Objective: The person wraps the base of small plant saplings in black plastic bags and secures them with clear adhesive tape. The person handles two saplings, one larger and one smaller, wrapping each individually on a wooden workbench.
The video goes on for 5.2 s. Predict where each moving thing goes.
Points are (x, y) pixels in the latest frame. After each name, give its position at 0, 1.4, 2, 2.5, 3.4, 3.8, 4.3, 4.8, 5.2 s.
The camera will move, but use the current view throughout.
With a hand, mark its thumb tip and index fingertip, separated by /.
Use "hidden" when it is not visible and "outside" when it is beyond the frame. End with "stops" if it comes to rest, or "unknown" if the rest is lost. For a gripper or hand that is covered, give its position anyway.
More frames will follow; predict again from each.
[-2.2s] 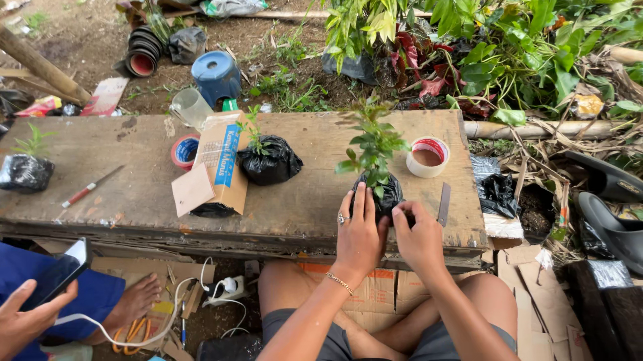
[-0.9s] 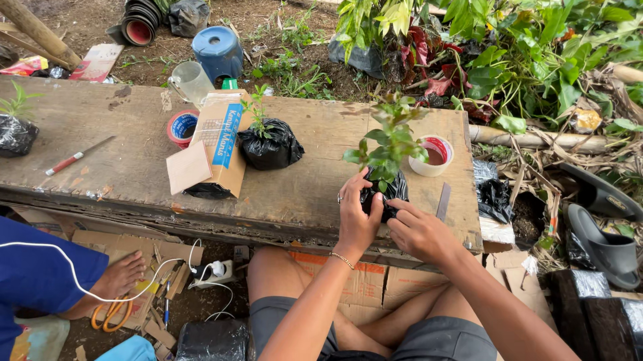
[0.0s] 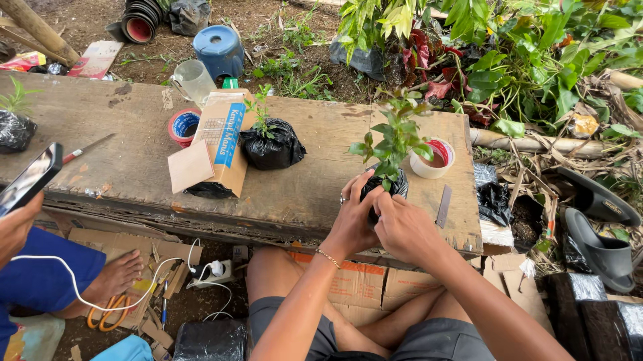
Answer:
larger leafy sapling in black plastic bag: (386, 176) (381, 188) (379, 185) (379, 186) (383, 192) stops
left hand: (387, 224)/(383, 189) (363, 177)/(367, 180) (367, 172)/(373, 153) (372, 183)/(386, 156) (378, 181)/(388, 165) (380, 183)/(385, 171) (374, 178)/(379, 171) (373, 176)/(376, 167) (366, 179)/(369, 170)
right hand: (380, 220)/(383, 211) (394, 193)/(398, 173) (356, 171)/(351, 162) (392, 164)/(391, 155) (401, 178)/(396, 173) (402, 186)/(396, 178) (405, 176)/(401, 176) (405, 184)/(405, 173) (403, 185)/(408, 174)

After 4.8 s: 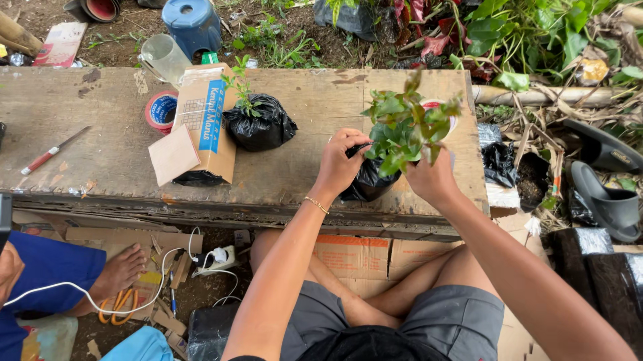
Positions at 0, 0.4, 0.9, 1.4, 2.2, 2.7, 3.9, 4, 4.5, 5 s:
larger leafy sapling in black plastic bag: (380, 164) (381, 162) (382, 162) (384, 160) (379, 162) (380, 163) (383, 157) (381, 154) (381, 159) (377, 151)
left hand: (367, 149)/(370, 140) (361, 153)/(363, 144) (337, 154)/(356, 141) (353, 167)/(352, 165) (355, 165)/(354, 159) (349, 162)/(347, 160) (389, 166)/(362, 188) (383, 161)/(361, 184) (379, 160)/(358, 175) (374, 157)/(357, 169)
right hand: (402, 154)/(401, 143) (401, 155)/(405, 144) (405, 160)/(400, 143) (401, 160)/(396, 136) (396, 164)/(395, 136) (395, 165)/(396, 139) (393, 158)/(396, 137) (393, 163)/(395, 139) (404, 157)/(402, 145) (395, 176)/(380, 159)

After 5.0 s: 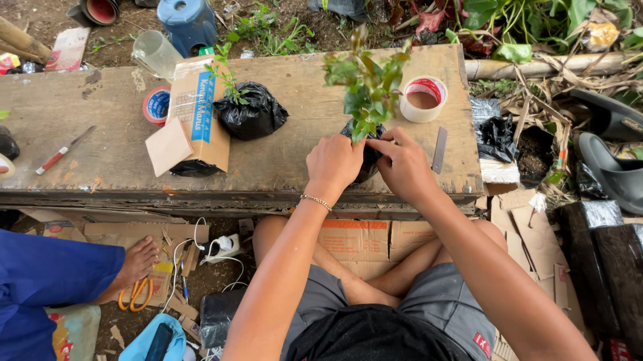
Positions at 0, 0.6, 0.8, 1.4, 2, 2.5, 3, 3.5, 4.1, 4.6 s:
left hand: (363, 138)/(348, 152) (352, 146)/(349, 166) (349, 143)/(337, 157) (347, 141)/(340, 103) (343, 149)/(336, 145) (354, 156)/(346, 153) (339, 140)/(346, 138) (342, 145)/(351, 157) (341, 157)/(342, 153) (345, 146)/(344, 149)

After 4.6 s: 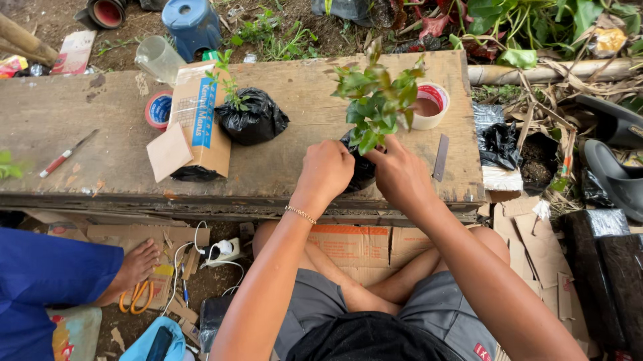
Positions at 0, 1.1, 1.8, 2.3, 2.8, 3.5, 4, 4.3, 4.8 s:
left hand: (347, 152)/(346, 154) (357, 146)/(365, 154) (364, 151)/(367, 160) (358, 149)/(368, 155) (357, 151)/(360, 156) (352, 146)/(348, 152) (365, 139)/(355, 149) (364, 140)/(355, 150) (359, 142)/(353, 151)
right hand: (383, 165)/(366, 155) (377, 164)/(376, 157) (368, 151)/(374, 159) (381, 142)/(377, 143) (372, 151)/(369, 144) (374, 165)/(364, 153) (375, 164)/(360, 154) (377, 152)/(387, 141) (372, 147)/(371, 142)

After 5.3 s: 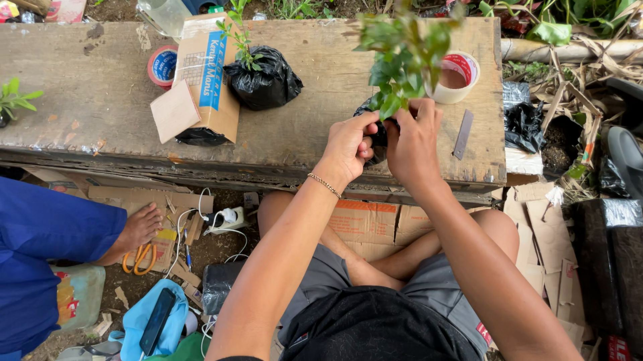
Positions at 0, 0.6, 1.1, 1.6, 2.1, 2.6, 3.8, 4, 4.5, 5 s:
larger leafy sapling in black plastic bag: (380, 112) (382, 114) (379, 114) (379, 114) (379, 114) (381, 119) (389, 121) (389, 122) (386, 127) (381, 125)
left hand: (375, 113)/(368, 126) (377, 120)/(377, 127) (369, 113)/(370, 121) (369, 118)/(370, 121) (376, 116)/(378, 120) (372, 120)/(380, 112) (375, 124)/(368, 104) (375, 125)/(372, 101) (371, 131)/(370, 108) (348, 124)/(346, 114)
right hand: (389, 124)/(388, 111) (388, 129)/(399, 112) (390, 123)/(389, 115) (387, 120)/(389, 119) (393, 122)/(391, 112) (389, 126)/(387, 108) (398, 124)/(398, 113) (407, 121)/(414, 104) (404, 116)/(421, 104) (418, 110)/(414, 95)

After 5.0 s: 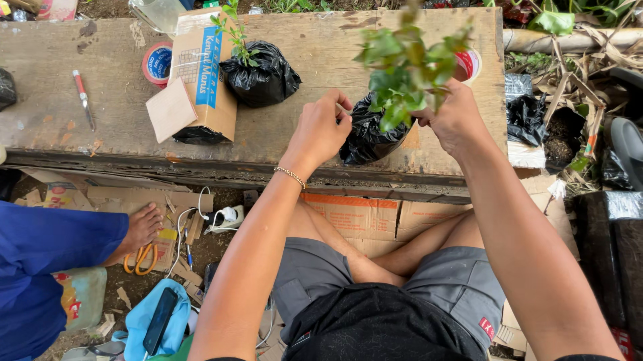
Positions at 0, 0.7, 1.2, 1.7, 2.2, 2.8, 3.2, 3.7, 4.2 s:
left hand: (348, 118)/(346, 108) (337, 120)/(347, 97) (370, 116)/(375, 100) (373, 114)/(373, 100) (375, 108)/(375, 101) (378, 109)/(374, 101) (350, 120)/(345, 119) (336, 136)/(336, 111) (405, 133)/(367, 88)
right hand: (419, 103)/(415, 88) (412, 110)/(409, 106) (402, 103)/(398, 98) (402, 106)/(397, 89) (395, 98)/(402, 82) (392, 106)/(391, 100) (418, 105)/(418, 111) (422, 106)/(419, 112) (410, 137)/(414, 119)

